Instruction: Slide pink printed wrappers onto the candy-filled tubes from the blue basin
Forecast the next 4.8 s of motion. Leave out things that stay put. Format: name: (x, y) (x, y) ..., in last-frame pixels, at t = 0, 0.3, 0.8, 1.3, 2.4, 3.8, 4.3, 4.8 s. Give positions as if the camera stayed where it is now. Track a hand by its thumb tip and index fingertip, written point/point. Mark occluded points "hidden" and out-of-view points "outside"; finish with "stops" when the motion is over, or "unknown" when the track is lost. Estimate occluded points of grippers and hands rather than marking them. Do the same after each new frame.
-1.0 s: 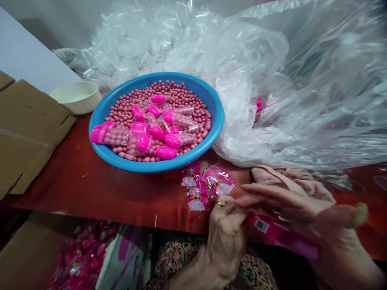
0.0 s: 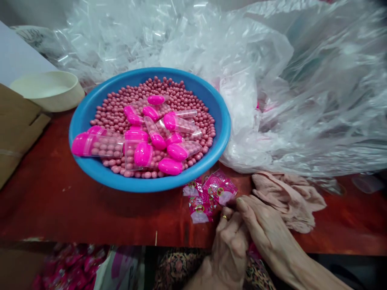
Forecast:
candy tube with pink cap: (253, 251) (257, 225) (239, 246) (246, 258) (224, 245) (217, 256) (216, 251) (214, 259)
pink printed wrapper: (255, 255) (260, 215) (239, 223) (247, 232) (208, 213) (195, 224) (198, 219) (201, 219)
left hand: (249, 228)/(267, 213) (257, 231)/(257, 239) (249, 255)/(246, 253) (256, 266)/(251, 263) (230, 252)/(224, 243) (218, 238)/(230, 243) (218, 240)/(239, 259) (210, 242)/(224, 261)
right hand: (235, 199)/(234, 218) (274, 169)/(243, 190) (252, 226)/(242, 226) (267, 228)/(255, 231) (223, 262)/(218, 260) (231, 273)/(206, 234) (222, 268)/(206, 233) (238, 251)/(220, 239)

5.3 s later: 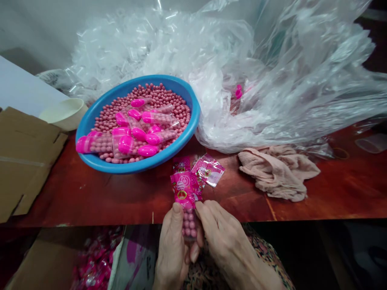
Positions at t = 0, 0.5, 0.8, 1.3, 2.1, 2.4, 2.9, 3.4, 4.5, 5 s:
candy tube with pink cap: (189, 219) (189, 216) (189, 217) (191, 219) (197, 213) (190, 210) (193, 218) (198, 222) (197, 221) (142, 231)
pink printed wrapper: (185, 189) (185, 188) (187, 191) (193, 192) (198, 191) (186, 188) (182, 196) (189, 208) (195, 219) (140, 230)
left hand: (184, 201)/(193, 220) (192, 213)/(198, 218) (192, 213)/(197, 214) (193, 211)/(195, 213) (201, 214)/(203, 211) (186, 205)/(187, 203) (189, 204)/(192, 205) (197, 218)/(202, 216) (205, 227)/(208, 222) (139, 237)/(147, 233)
right hand: (209, 217)/(194, 220) (209, 211)/(198, 219) (206, 211)/(200, 221) (210, 218)/(203, 230) (193, 210)/(191, 207) (190, 220)/(189, 218) (198, 228)/(195, 242) (205, 230)/(203, 244) (204, 229)/(198, 237) (187, 238)/(189, 260)

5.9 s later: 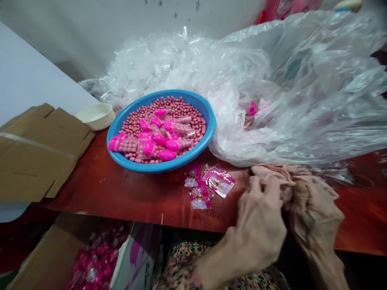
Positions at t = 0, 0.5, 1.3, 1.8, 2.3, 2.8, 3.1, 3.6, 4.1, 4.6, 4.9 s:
pink printed wrapper: hidden hidden hidden hidden (219, 190) (214, 203) (223, 193) (233, 189) (227, 193) (201, 199) (191, 202)
left hand: (279, 205)/(284, 185) (227, 180)/(236, 179) (186, 177)/(185, 176) (182, 178)/(184, 180) (211, 197)/(197, 182) (216, 202)/(213, 197) (203, 193)/(203, 190) (193, 182)/(195, 177) (194, 182)/(196, 186) (206, 194)/(206, 204) (196, 195)/(193, 201)
right hand: (300, 185)/(288, 186) (302, 187)/(288, 183) (299, 185)/(288, 184) (310, 189)/(295, 180) (225, 195)/(224, 209) (212, 212)/(211, 208) (221, 199)/(217, 207) (231, 194)/(228, 202) (229, 196)/(232, 215) (211, 209)/(207, 220) (202, 212)/(199, 225)

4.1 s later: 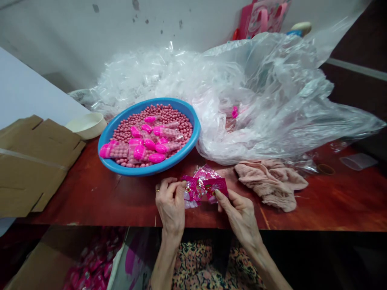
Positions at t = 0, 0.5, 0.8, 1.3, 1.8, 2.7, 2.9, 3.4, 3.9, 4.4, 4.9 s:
pink printed wrapper: (214, 189) (190, 196) (180, 199) (168, 197) (171, 201) (166, 204) (166, 204) (174, 202) (175, 200) (155, 202) (145, 207)
left hand: (184, 182)/(187, 186) (194, 191)/(194, 200) (183, 191)/(182, 197) (169, 190)/(166, 201) (172, 199)/(166, 198) (162, 195)/(163, 204) (162, 196)/(164, 204) (179, 208)/(177, 203) (174, 203)/(176, 199) (155, 200)/(156, 197) (142, 205)/(144, 199)
right hand: (216, 192)/(220, 210) (199, 204)/(197, 216) (191, 208)/(189, 221) (180, 199)/(183, 213) (186, 202)/(183, 212) (180, 215)/(176, 214) (175, 218)/(174, 209) (185, 205)/(184, 214) (185, 208)/(181, 214) (197, 189)/(197, 195) (166, 134)/(165, 135)

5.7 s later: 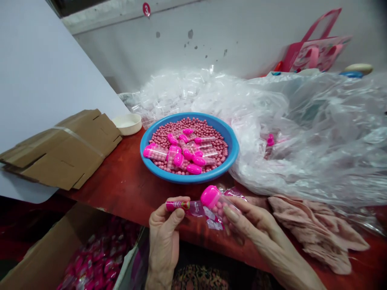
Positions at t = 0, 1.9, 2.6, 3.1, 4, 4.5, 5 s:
pink printed wrapper: (183, 206) (197, 215) (193, 203) (198, 202) (192, 205) (191, 204) (198, 202)
candy tube with pink cap: (219, 205) (222, 233) (214, 221) (214, 224) (204, 221) stops
left hand: (184, 207)/(182, 200) (195, 214)/(196, 213) (200, 210)/(195, 197) (200, 214)/(200, 212) (196, 214)/(200, 213) (195, 212)/(198, 218) (196, 212)/(202, 214)
right hand: (226, 209)/(214, 201) (226, 233)/(220, 223) (215, 227)/(209, 215) (216, 233)/(214, 218) (210, 234)/(204, 221) (210, 236)/(206, 221) (212, 230)/(205, 228)

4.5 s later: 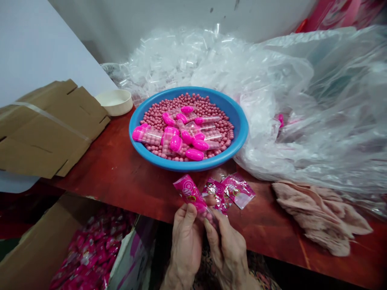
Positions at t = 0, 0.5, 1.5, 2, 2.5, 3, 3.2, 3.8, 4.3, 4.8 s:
pink printed wrapper: (190, 193) (198, 191) (188, 196) (192, 197) (189, 197) (190, 199) (184, 202) (178, 204) (183, 204) (184, 201)
candy tube with pink cap: (204, 212) (207, 212) (202, 215) (205, 217) (203, 215) (203, 215) (198, 218) (191, 222) (196, 221) (195, 219)
left hand: (194, 203)/(197, 207) (196, 202)/(202, 204) (191, 203)/(199, 205) (194, 205)/(211, 207) (195, 208)/(206, 209) (197, 208)/(210, 210) (187, 202)/(202, 204) (185, 203)/(198, 204) (191, 209)/(208, 211) (183, 202)/(197, 202)
right hand: (211, 226)/(206, 210) (213, 220)/(205, 217) (208, 226)/(200, 212) (209, 228)/(201, 220) (209, 225)/(201, 219) (210, 227)/(201, 224) (206, 227)/(195, 217) (201, 244)/(189, 226) (203, 242)/(192, 221) (201, 236)/(193, 220)

